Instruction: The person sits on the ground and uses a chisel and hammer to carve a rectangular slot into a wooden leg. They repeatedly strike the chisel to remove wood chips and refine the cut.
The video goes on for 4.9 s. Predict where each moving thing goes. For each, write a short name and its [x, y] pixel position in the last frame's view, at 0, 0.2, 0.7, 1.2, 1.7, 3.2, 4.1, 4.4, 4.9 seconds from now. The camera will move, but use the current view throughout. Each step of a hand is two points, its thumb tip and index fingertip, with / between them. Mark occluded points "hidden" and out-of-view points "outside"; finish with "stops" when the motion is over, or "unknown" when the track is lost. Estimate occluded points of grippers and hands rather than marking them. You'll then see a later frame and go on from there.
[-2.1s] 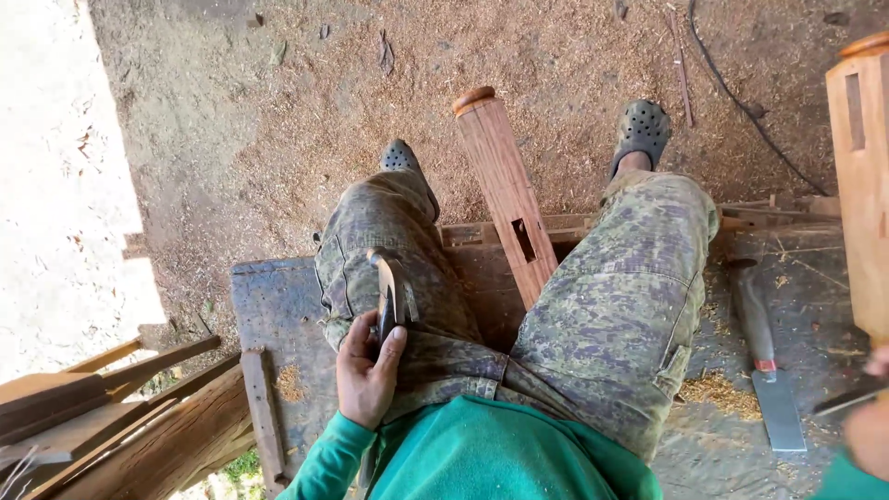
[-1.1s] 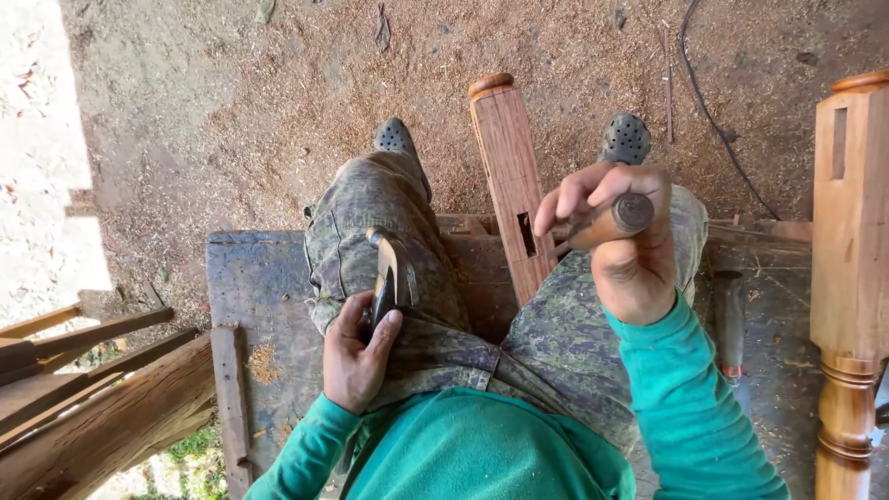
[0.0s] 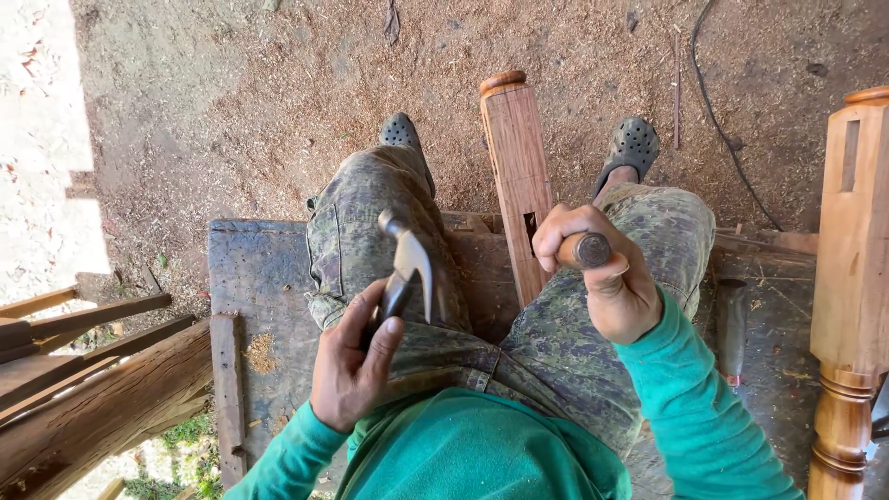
steel claw hammer: [396, 294] [459, 305] [524, 310] [573, 338] [534, 319] [402, 275] [405, 272] [428, 287] [558, 330]
narrow chisel with wooden handle: [576, 251] [584, 246] [569, 263] [586, 263] [576, 266] [634, 249] [614, 261] [575, 275] [579, 245]
left hand: [392, 320]/[392, 283] [427, 345]/[429, 258] [504, 348]/[548, 279] [529, 368]/[578, 309] [497, 351]/[548, 280] [403, 307]/[394, 263] [404, 301]/[393, 257] [415, 320]/[412, 262] [526, 363]/[558, 298]
right hand: [613, 271]/[542, 257] [612, 272]/[549, 247] [559, 276]/[558, 273] [625, 431]/[538, 316] [566, 260]/[558, 262] [588, 264]/[602, 265] [566, 263]/[581, 274] [525, 270]/[555, 292] [528, 233]/[539, 242]

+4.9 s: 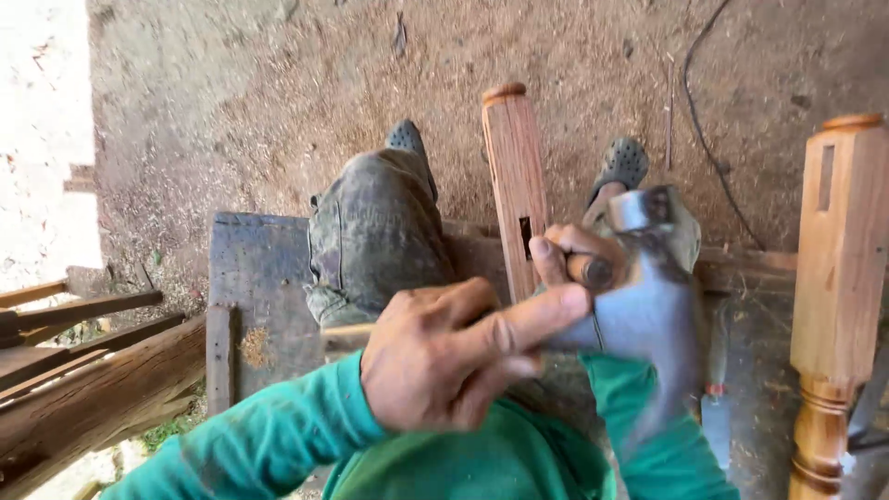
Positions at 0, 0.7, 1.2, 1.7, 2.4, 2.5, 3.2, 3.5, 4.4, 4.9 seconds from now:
steel claw hammer: [569, 331] [489, 293] [557, 319] [570, 341] [405, 313] [403, 307] [406, 301] [405, 303] [404, 309] [471, 344]
narrow chisel with wooden handle: [583, 268] [625, 300] [581, 287] [587, 277] [582, 301] [584, 330] [726, 249] [534, 314] [510, 301] [530, 293]
left hand: [536, 362]/[572, 301] [473, 327]/[482, 267] [533, 353]/[584, 294] [530, 366]/[566, 299] [396, 348]/[395, 306] [397, 338]/[399, 296] [402, 330]/[401, 290] [400, 336]/[400, 295] [399, 340]/[396, 300] [457, 372]/[477, 324]
right hand: [536, 253]/[546, 262] [571, 291]/[588, 298] [581, 300]/[608, 242] [572, 270]/[605, 209] [542, 293]/[557, 304] [542, 332]/[559, 336] [807, 296]/[769, 261] [467, 341]/[504, 330] [453, 291]/[489, 304] [489, 279]/[503, 285]

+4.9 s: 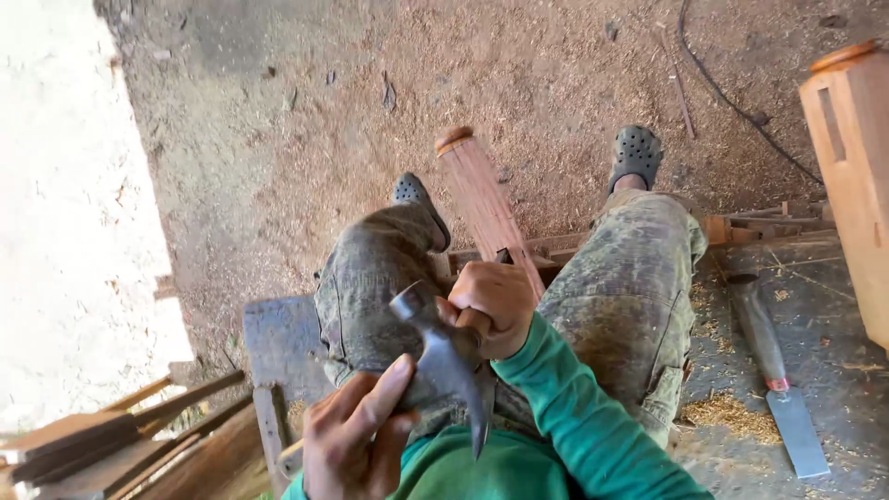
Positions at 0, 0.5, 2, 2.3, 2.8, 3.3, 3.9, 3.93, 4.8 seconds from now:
steel claw hammer: [424, 382] [445, 384] [380, 354] [383, 344] [401, 341] [543, 424] [525, 383] [533, 406] [312, 360]
narrow chisel with wooden handle: [478, 312] [478, 311] [624, 345] [607, 299] [584, 282] [551, 308] [546, 291] [543, 291] [560, 259]
left hand: [421, 409]/[417, 365] [431, 436]/[423, 392] [387, 388]/[370, 348] [390, 378]/[374, 340] [403, 380]/[385, 323] [492, 427]/[500, 388] [481, 403]/[500, 357] [482, 411]/[500, 372] [323, 396]/[299, 356]
right hand: [433, 310]/[448, 312] [433, 297]/[459, 314] [583, 348]/[591, 353] [575, 298]/[593, 308] [533, 270]/[552, 284] [554, 416]/[497, 268] [531, 255]/[547, 268] [519, 264]/[536, 276] [514, 282]/[529, 276]

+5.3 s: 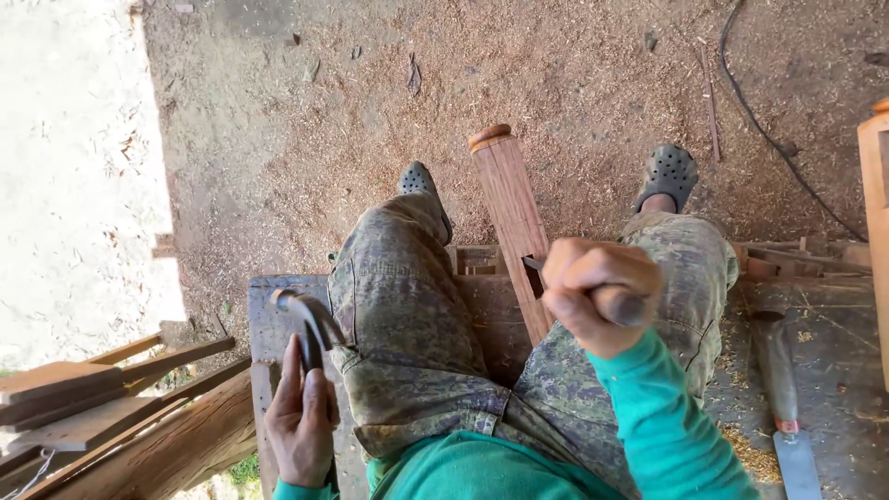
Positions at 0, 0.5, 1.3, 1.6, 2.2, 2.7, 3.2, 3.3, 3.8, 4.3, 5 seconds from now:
steel claw hammer: [311, 347] [492, 344] [409, 341] [410, 342] [513, 367] [360, 336] [296, 388] [308, 400] [318, 405] [362, 474] [362, 474]
narrow chisel with wooden handle: [600, 296] [586, 297] [565, 298] [578, 294] [541, 304] [556, 350] [614, 277] [691, 294] [623, 298] [536, 290] [554, 273]
left hand: [314, 377]/[290, 339] [472, 392]/[482, 340] [408, 391]/[397, 326] [408, 393]/[392, 324] [504, 401]/[524, 341] [382, 376]/[369, 317] [315, 405]/[304, 407] [326, 413]/[317, 418] [341, 418]/[317, 421] [368, 347]/[350, 324] [584, 196]/[608, 177]
right hand: [556, 297]/[579, 306] [490, 314]/[513, 302] [523, 302]/[516, 285] [526, 312]/[552, 304] [495, 307]/[527, 311] [504, 343]/[530, 347] [536, 290]/[567, 300] [619, 315]/[650, 322] [571, 324]/[602, 325] [489, 312]/[529, 309] [535, 300]/[553, 300]

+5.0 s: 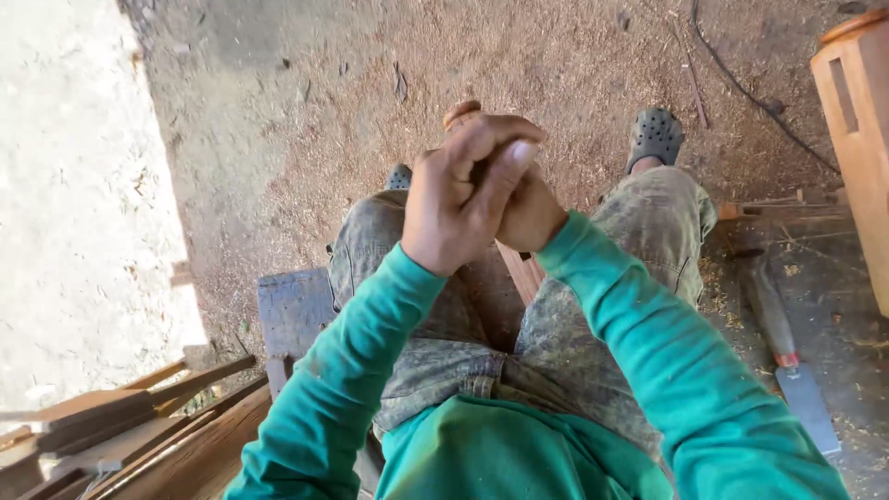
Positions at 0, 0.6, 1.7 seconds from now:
narrow chisel with wooden handle: [517, 239] [530, 301] [545, 308]
left hand: [521, 157]/[539, 138] [587, 355]/[599, 337] [666, 421]/[686, 411]
right hand: [511, 274]/[529, 272] [551, 286]/[555, 282] [597, 313]/[611, 316]

